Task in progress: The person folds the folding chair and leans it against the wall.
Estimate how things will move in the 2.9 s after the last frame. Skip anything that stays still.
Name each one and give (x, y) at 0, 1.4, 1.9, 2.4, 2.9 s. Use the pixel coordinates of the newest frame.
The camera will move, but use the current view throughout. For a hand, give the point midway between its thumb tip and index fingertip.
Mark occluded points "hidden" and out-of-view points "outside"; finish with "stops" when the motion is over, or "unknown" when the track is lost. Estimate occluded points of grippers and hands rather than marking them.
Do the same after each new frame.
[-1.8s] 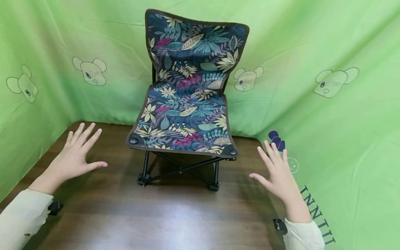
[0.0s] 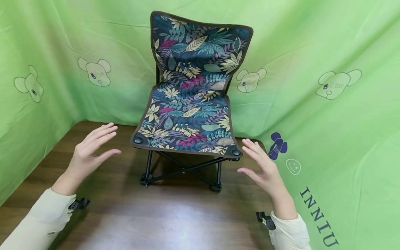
left hand: (128, 143) (154, 145) (153, 142) (158, 140) (160, 135)
right hand: (251, 161) (242, 156) (241, 157) (238, 153) (239, 148)

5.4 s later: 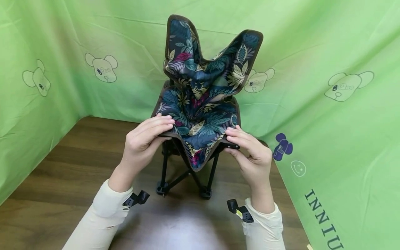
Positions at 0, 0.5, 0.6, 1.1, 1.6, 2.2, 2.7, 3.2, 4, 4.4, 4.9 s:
leaf-patterned folding chair: (201, 110) (202, 107) (201, 107) (200, 106) (204, 105) (203, 104) stops
left hand: (182, 132) (186, 127) (185, 126) (185, 126) (194, 122) (198, 119) (202, 117) (204, 116) (208, 115) (205, 112) (188, 113)
right hand: (236, 144) (233, 139) (231, 139) (228, 139) (229, 132) (225, 127) (224, 123) (223, 121) (224, 119) (224, 118) (235, 118)

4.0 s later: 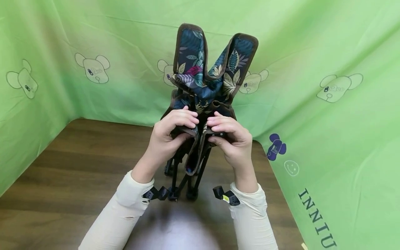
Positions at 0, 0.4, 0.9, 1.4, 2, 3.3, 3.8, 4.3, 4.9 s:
left hand: (204, 130) (200, 127) (182, 128) (173, 148) (175, 159) (184, 171) (185, 171) stops
right hand: (221, 135) (221, 134) (233, 135) (251, 141) (249, 149) (217, 170) (211, 173) stops

